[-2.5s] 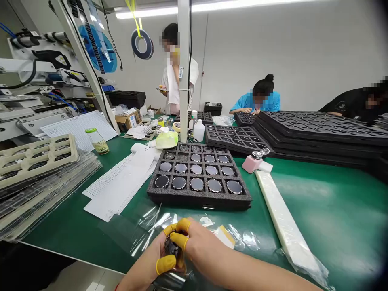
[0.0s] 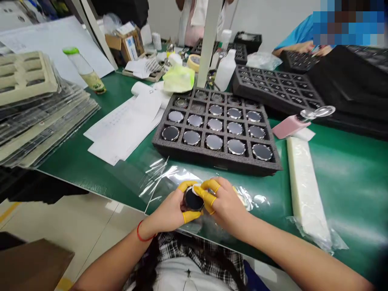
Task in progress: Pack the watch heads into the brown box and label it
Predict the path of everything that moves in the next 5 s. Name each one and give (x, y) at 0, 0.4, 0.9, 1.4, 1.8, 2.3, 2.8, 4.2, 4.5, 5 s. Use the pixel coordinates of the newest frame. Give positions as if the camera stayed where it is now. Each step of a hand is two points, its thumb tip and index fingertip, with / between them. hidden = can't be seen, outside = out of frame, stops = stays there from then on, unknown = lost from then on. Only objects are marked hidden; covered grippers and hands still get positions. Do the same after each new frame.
round black watch head: (193, 199) (193, 198) (193, 198) (194, 201) (192, 198) (178, 188) (183, 200) (186, 195) (183, 192) (190, 198)
small white wiping cloth: (196, 189) (191, 208) (192, 207) (198, 193) (201, 206) (212, 176) (211, 169) stops
left hand: (203, 216)/(199, 188) (203, 217)/(202, 191) (203, 216)/(202, 191) (203, 215)/(200, 190) (200, 213)/(195, 187) (191, 196)/(175, 177) (197, 204)/(177, 188) (197, 209)/(191, 191) (195, 206)/(189, 186) (199, 214)/(194, 187)
right hand: (198, 199)/(192, 196) (196, 217)/(186, 213) (201, 215)/(188, 214) (203, 201)/(200, 203) (209, 214)/(203, 222) (218, 190)/(207, 178) (207, 198)/(208, 176) (209, 206)/(201, 210) (209, 206)/(204, 214) (218, 204)/(222, 211)

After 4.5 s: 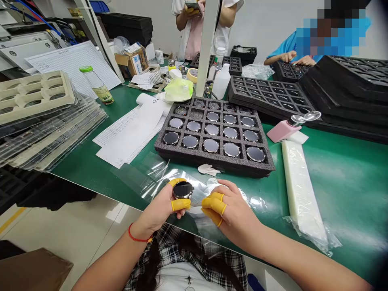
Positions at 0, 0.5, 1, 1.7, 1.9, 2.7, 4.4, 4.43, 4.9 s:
round black watch head: (182, 191) (190, 197) (198, 204) (201, 207) (201, 207) (201, 208) (204, 211) (205, 212) (202, 239)
round clear protective film: (196, 211) (203, 205) (201, 204) (201, 207) (201, 207) (200, 207) (205, 212) (205, 213) hidden
left hand: (193, 203)/(189, 186) (198, 211)/(193, 186) (204, 217)/(202, 192) (206, 219)/(204, 192) (207, 220)/(205, 192) (206, 221)/(204, 193) (212, 229)/(209, 197) (212, 231)/(209, 198) (211, 265)/(205, 218)
right hand: (206, 202)/(202, 210) (213, 198)/(217, 205) (210, 196)/(213, 205) (205, 201)/(208, 204) stops

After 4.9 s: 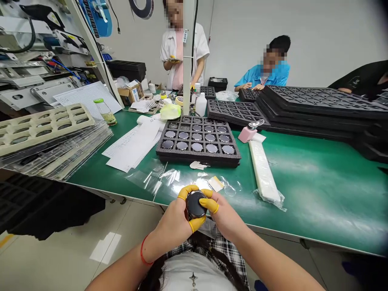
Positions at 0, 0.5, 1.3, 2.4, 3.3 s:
round black watch head: (196, 205) (200, 208) (196, 189) (185, 127) (185, 127)
clear plastic sheet: (167, 180) (167, 180) (167, 180) (177, 187) (173, 176)
left hand: (202, 216)/(197, 191) (207, 223)/(205, 197) (195, 196)/(193, 173) (169, 192)/(171, 165) (173, 171)/(180, 162)
right hand: (195, 200)/(193, 202) (199, 197)/(203, 205) (193, 175)/(194, 183) (175, 165)/(178, 159) (169, 170)/(162, 157)

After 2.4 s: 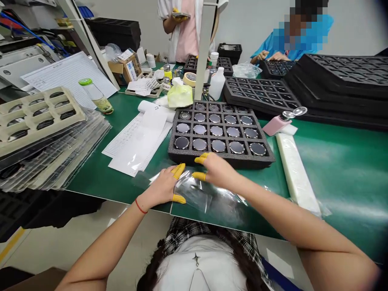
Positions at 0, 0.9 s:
left hand: (186, 200)/(186, 167) (201, 191)/(201, 167)
right hand: (194, 170)/(195, 161) (189, 179)/(179, 164)

